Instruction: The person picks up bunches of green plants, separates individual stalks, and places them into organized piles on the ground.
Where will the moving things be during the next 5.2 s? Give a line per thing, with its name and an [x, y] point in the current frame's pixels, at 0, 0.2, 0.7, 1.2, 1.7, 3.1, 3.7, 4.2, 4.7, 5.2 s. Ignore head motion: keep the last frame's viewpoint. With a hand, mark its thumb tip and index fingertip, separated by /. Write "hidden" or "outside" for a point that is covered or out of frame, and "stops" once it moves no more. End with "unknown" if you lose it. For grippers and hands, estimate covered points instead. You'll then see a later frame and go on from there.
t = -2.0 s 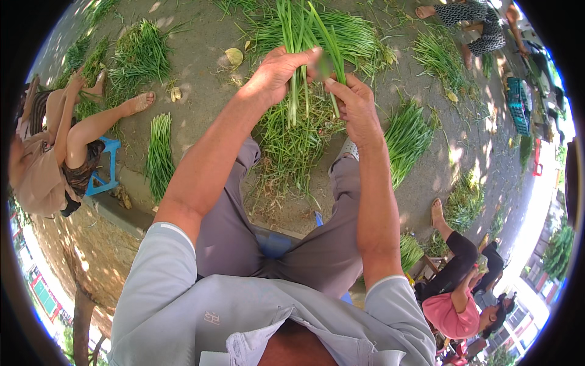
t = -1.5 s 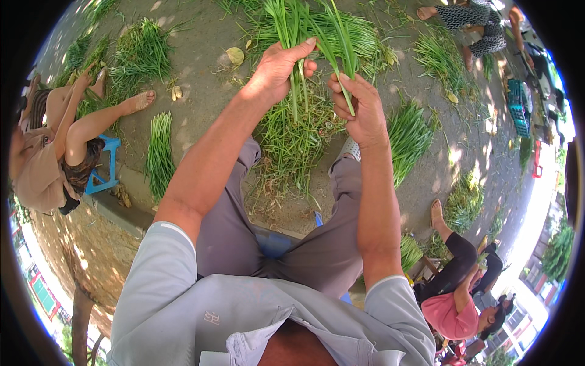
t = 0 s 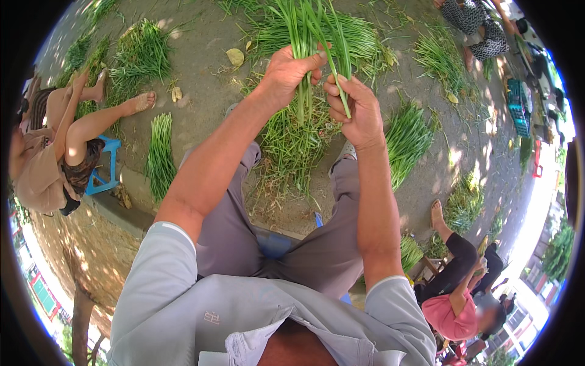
bunch of green chives: [300, 48] [298, 47] [293, 48] [278, 51] [270, 49] [283, 65] [296, 73] [314, 84] [320, 68] [299, 43]
small handful of green chive stalks: [340, 57] [337, 58] [328, 61] [349, 56] [384, 54] [409, 88] [426, 136] hidden hidden hidden
left hand: [325, 54]/[326, 55] [326, 56]/[324, 57] [315, 54]/[312, 56] [296, 45]/[299, 50] [285, 42]/[291, 48] [298, 51]/[300, 56] [312, 64]/[312, 69] [333, 75]/[333, 80] [330, 52]/[338, 60] [316, 42]/[325, 46]

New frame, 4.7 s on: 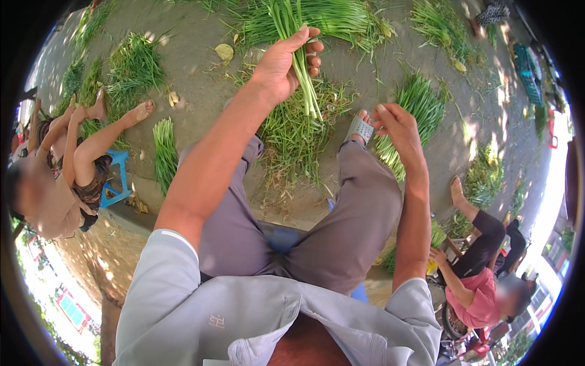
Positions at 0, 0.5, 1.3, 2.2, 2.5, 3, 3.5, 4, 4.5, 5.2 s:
bunch of green chives: [296, 48] [266, 27] [279, 36] [265, 41] [222, 47] [270, 31] [261, 25] [271, 28] [269, 30] [258, 32]
left hand: [302, 29]/[314, 36] [282, 21]/[295, 24] [302, 43]/[303, 35] [278, 38]/[278, 41] [236, 26]/[226, 32] [286, 24]/[289, 32] [280, 24]/[286, 22] [291, 32]/[296, 33] [289, 31]/[294, 37] [277, 25]/[285, 30]
right hand: [379, 109]/[374, 111] [288, 84]/[298, 87] [301, 73]/[306, 82] [346, 43]/[335, 52] [373, 45]/[362, 50] [346, 42]/[337, 44] [296, 67]/[297, 70] [309, 53]/[302, 57] [328, 48]/[322, 60] [299, 66]/[296, 77]

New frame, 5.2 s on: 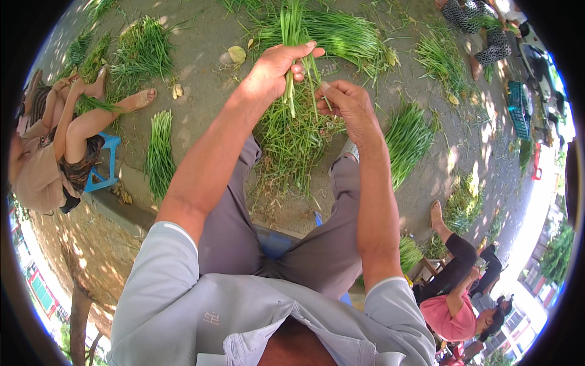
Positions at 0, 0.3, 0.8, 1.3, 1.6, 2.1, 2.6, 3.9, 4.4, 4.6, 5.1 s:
bunch of green chives: [293, 44] [290, 43] [306, 49] [296, 45] [305, 46] stops
left hand: [313, 42]/[317, 48] [309, 41]/[314, 44] [323, 50]/[329, 57] [313, 39]/[318, 46] [320, 42]/[326, 52] [320, 45]/[325, 52] [325, 52]/[319, 54] [322, 43]/[324, 54] stops
right hand: [325, 84]/[319, 94] [320, 92]/[314, 101] [319, 85]/[311, 90] [357, 68]/[348, 73] [312, 80]/[314, 83] [331, 80]/[323, 76] [332, 75]/[323, 76] [337, 74]/[330, 77] [349, 74]/[342, 74] [354, 72]/[346, 72] [328, 72]/[325, 81]

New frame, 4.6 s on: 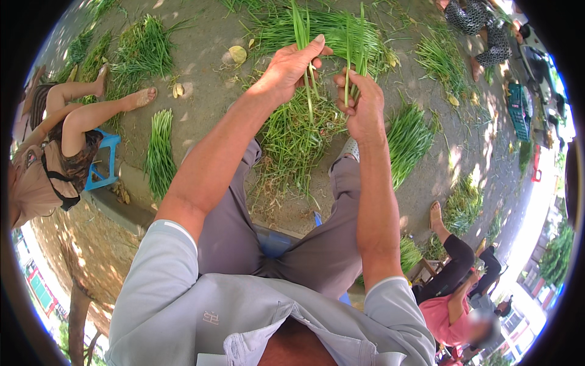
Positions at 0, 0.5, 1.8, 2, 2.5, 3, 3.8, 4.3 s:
bunch of green chives: [303, 44] [304, 47] [320, 58] [322, 58] [323, 59] [329, 59] [357, 67] [350, 55]
left hand: [323, 39]/[329, 55] [324, 39]/[326, 57] [315, 37]/[323, 59] [317, 38]/[323, 59] [322, 41]/[323, 59] [325, 41]/[326, 64] [304, 43]/[335, 62] [322, 48]/[346, 70]
right hand: [355, 72]/[346, 72] [328, 72]/[326, 80] [318, 81]/[311, 82] [318, 78]/[311, 81] [322, 76]/[310, 82] [322, 77]/[312, 79] [341, 67]/[336, 65] [351, 67]/[332, 71]

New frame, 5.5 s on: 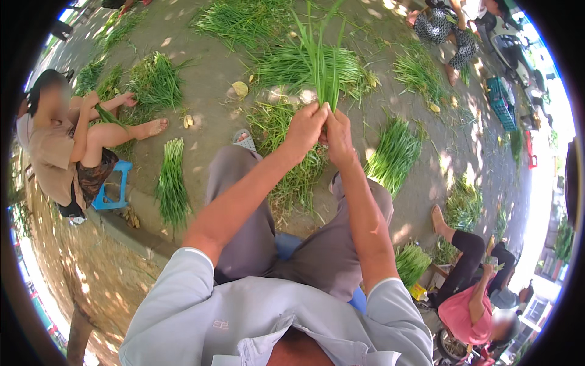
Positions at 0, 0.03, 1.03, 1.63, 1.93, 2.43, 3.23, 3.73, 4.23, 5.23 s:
bunch of green chives: [327, 88] [328, 88] [295, 156] [360, 156] [313, 155] [308, 169] [323, 152] [293, 130] [297, 133] [292, 150]
left hand: [325, 107]/[332, 112] [327, 111]/[332, 114] [270, 98]/[276, 97] [310, 130]/[316, 144] [322, 154]/[331, 165] [287, 115]/[292, 119] [329, 165]/[334, 167] [300, 129]/[308, 132] [301, 127]/[312, 130] [267, 98]/[273, 101]
right hand: [327, 105]/[322, 118] [328, 106]/[323, 120] [322, 200]/[321, 212] [355, 180]/[347, 190] [317, 187]/[313, 198] [328, 211]/[326, 224] [333, 183]/[338, 179] [316, 190]/[321, 190] [334, 175]/[337, 174] [319, 193]/[317, 203]

